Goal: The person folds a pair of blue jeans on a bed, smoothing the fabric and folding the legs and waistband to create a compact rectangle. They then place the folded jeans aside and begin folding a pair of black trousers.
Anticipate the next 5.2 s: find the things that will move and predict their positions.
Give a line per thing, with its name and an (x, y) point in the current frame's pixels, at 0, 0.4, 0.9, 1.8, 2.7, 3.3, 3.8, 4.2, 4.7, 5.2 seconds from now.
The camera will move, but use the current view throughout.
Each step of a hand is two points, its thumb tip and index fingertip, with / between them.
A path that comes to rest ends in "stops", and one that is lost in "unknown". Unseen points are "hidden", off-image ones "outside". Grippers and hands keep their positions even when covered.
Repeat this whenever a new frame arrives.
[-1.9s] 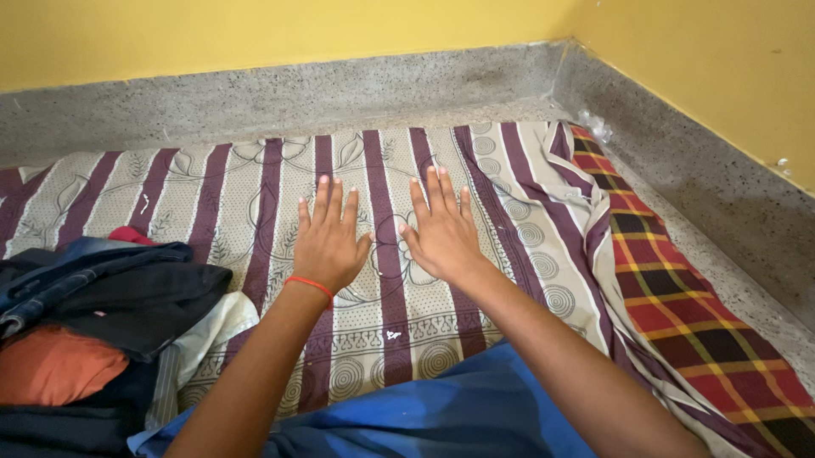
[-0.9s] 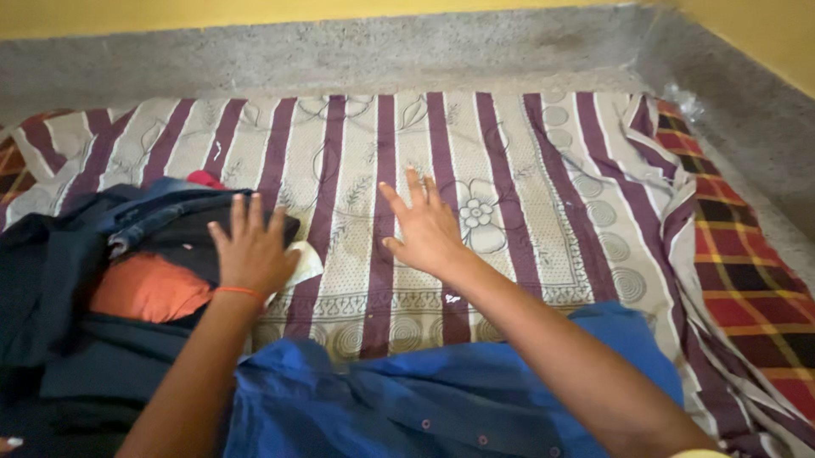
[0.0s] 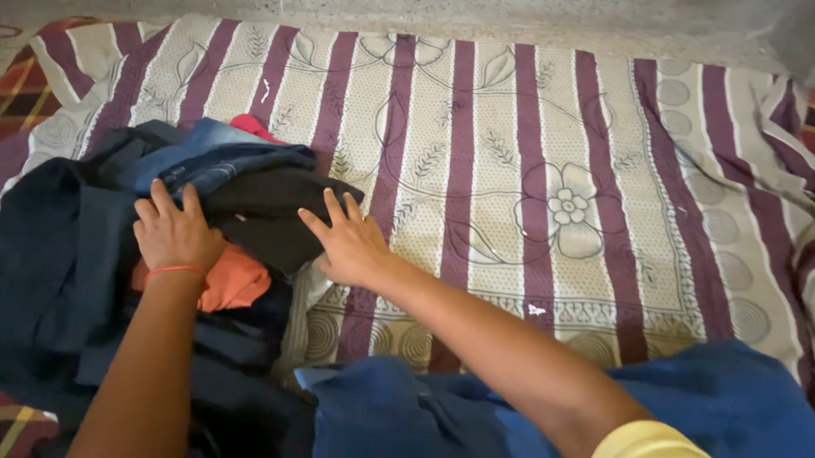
blue jeans: (214, 156) (224, 156) (229, 185) (600, 263) (560, 274) (589, 266) (551, 258) (561, 257) (575, 260) (587, 264)
left hand: (206, 227)/(188, 188) (197, 193)/(191, 192) (309, 218)/(314, 207) (503, 285)/(518, 271) (448, 259)/(440, 269) (440, 243)/(420, 220) (439, 244)/(428, 213) (558, 292)/(541, 234) (555, 306)/(544, 241) (557, 307)/(544, 242)
right hand: (323, 263)/(301, 208) (313, 258)/(295, 203) (305, 223)/(290, 169) (529, 291)/(519, 242) (518, 301)/(518, 276) (664, 218)/(676, 208) (687, 240)/(747, 219) (614, 283)/(627, 244) (728, 267)/(711, 248) (701, 272)/(729, 238)

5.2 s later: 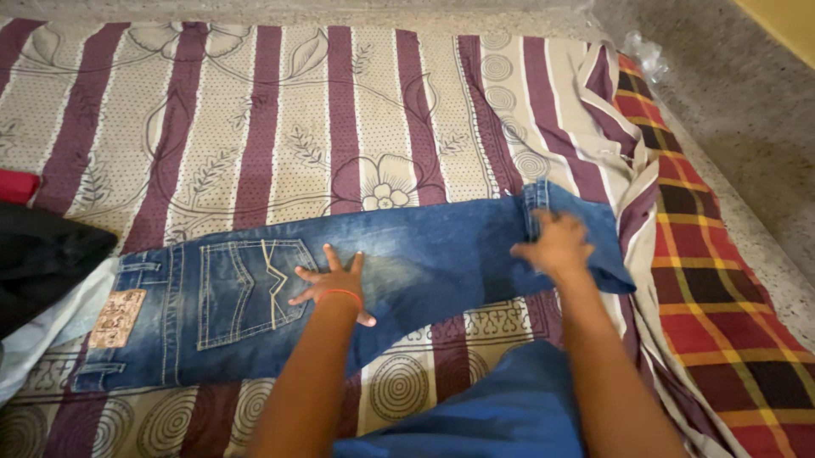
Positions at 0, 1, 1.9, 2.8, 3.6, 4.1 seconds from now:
blue jeans: (407, 267) (381, 274) (380, 272) (375, 256) (375, 256) (390, 259)
left hand: (375, 326)/(359, 251) (293, 288)/(273, 261) (172, 268)/(121, 286) (399, 259)/(371, 233) (483, 253)/(467, 219) (486, 253)/(467, 220)
right hand: (514, 255)/(535, 215) (436, 287)/(423, 251) (424, 286)/(424, 244) (381, 287)/(387, 235) (474, 267)/(485, 226) (554, 244)/(574, 213)

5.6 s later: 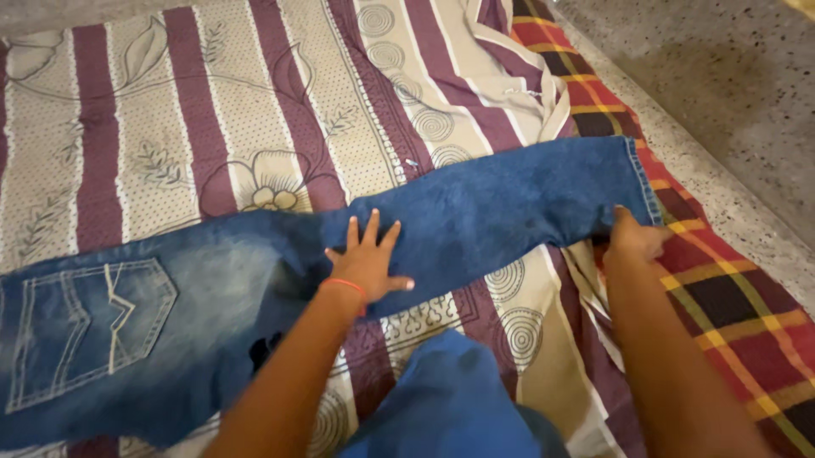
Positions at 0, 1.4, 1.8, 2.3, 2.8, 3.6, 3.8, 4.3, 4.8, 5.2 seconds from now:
blue jeans: (318, 270) (348, 263) (348, 263) (336, 271) (314, 281) (315, 325) (316, 321) (321, 319) (338, 290) (287, 242)
left hand: (409, 292)/(397, 226) (333, 261)/(305, 223) (337, 261)/(308, 221) (205, 255)/(191, 234) (102, 282)/(93, 274) outside outside outside outside outside
right hand: (617, 211)/(662, 230) (497, 205)/(528, 178) (363, 253)/(365, 208) (380, 230)/(387, 197) (420, 208)/(420, 198) (497, 385)/(485, 366) (480, 377)/(478, 363) (374, 234)/(368, 192) (395, 195)/(399, 185) (353, 153)/(367, 95)

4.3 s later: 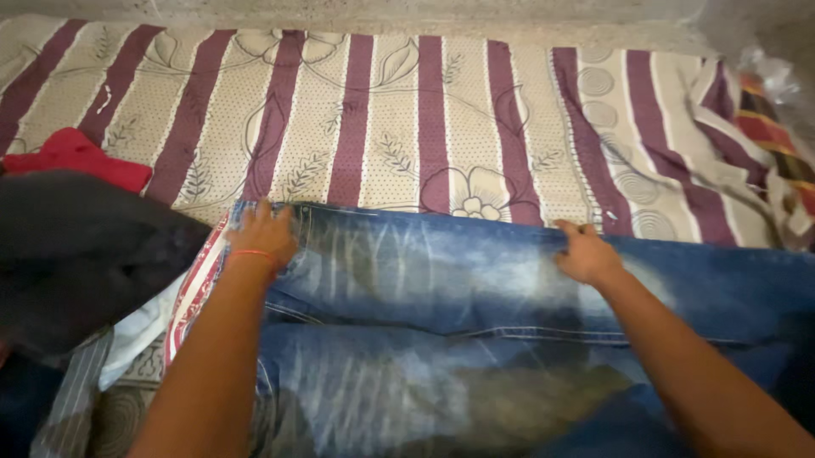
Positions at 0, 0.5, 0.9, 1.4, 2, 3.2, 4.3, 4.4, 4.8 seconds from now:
blue jeans: (490, 318) (505, 299) (475, 246) (467, 259) (474, 263) (449, 260) (439, 250) (435, 249) (426, 256)
left hand: (289, 233)/(285, 213) (267, 204)/(243, 195) (277, 162)/(243, 129) (315, 267)/(292, 234) (207, 288)/(160, 291) (352, 304)/(326, 261) (503, 332)/(479, 285) (504, 332)/(479, 282) (499, 337)/(478, 289)
right hand: (556, 259)/(558, 222) (574, 231)/(577, 224) (549, 187)/(575, 142) (490, 257)/(504, 230) (368, 353)/(370, 297) (460, 324)/(479, 317) (609, 313)/(636, 299) (635, 319)/(661, 307) (783, 348)/outside

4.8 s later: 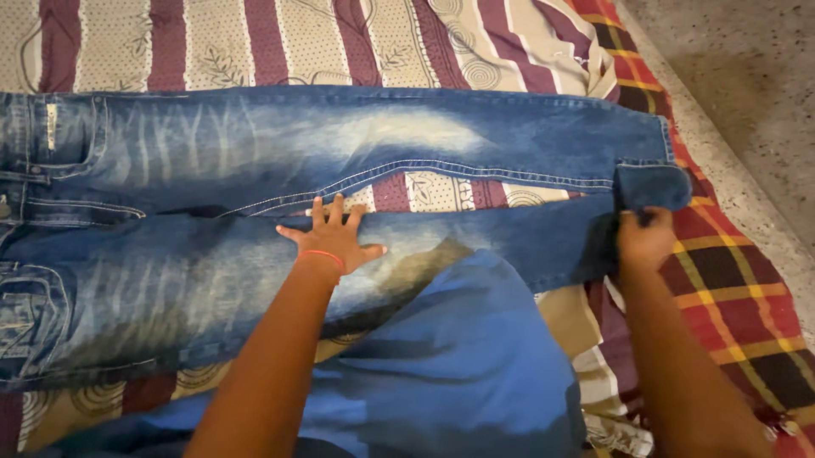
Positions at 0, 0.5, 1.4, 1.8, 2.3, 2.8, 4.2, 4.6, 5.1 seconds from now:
blue jeans: (331, 188) (340, 187) (340, 188) (333, 183) (358, 193) (373, 206) (383, 197) (400, 188) (391, 193)
left hand: (384, 249)/(361, 207) (386, 251)/(363, 208) (386, 247)/(362, 203) (385, 246)/(361, 201) (353, 203)/(353, 194) (358, 218)/(366, 197) (461, 215)/(448, 178) (473, 240)/(455, 194) (470, 240)/(452, 196)
right hand: (630, 214)/(653, 213) (621, 223)/(675, 197) (515, 243)/(523, 211) (603, 223)/(623, 216) (578, 167)/(622, 173) (647, 159)/(690, 153) (543, 179)/(557, 156) (686, 216)/(737, 207) (757, 229)/(814, 221)

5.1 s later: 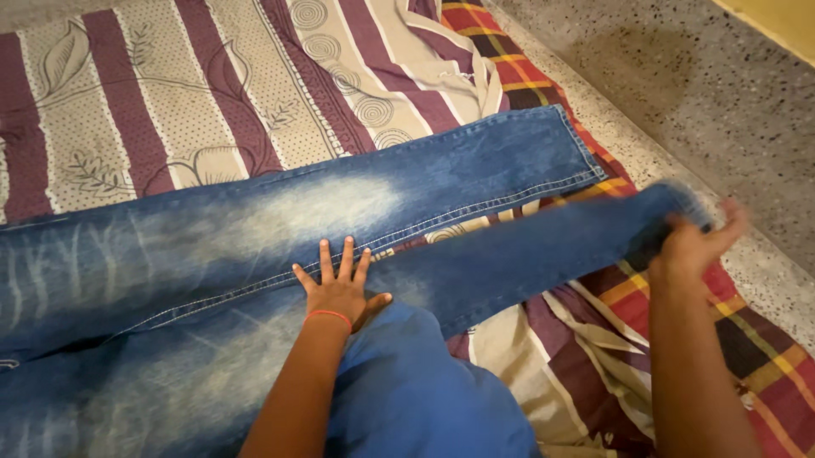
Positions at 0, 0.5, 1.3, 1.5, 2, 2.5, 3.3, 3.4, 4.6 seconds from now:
blue jeans: (287, 274) (292, 279) (296, 279) (294, 280) (287, 281) (296, 277) (304, 272) (306, 274) (325, 256)
left hand: (392, 297)/(366, 251) (388, 299)/(372, 247) (378, 267)/(369, 267) (372, 276)/(367, 253) (392, 288)/(370, 294) (412, 249)/(404, 255) (415, 255)/(402, 219) (415, 272)/(411, 229) (412, 272)/(427, 244)
right hand: (669, 221)/(716, 205) (671, 200)/(726, 170) (495, 244)/(488, 228) (506, 229)/(499, 211) (554, 228)/(615, 232) (629, 258)/(637, 247) (655, 241)/(664, 232) (642, 249)/(649, 243) (560, 233)/(581, 201)

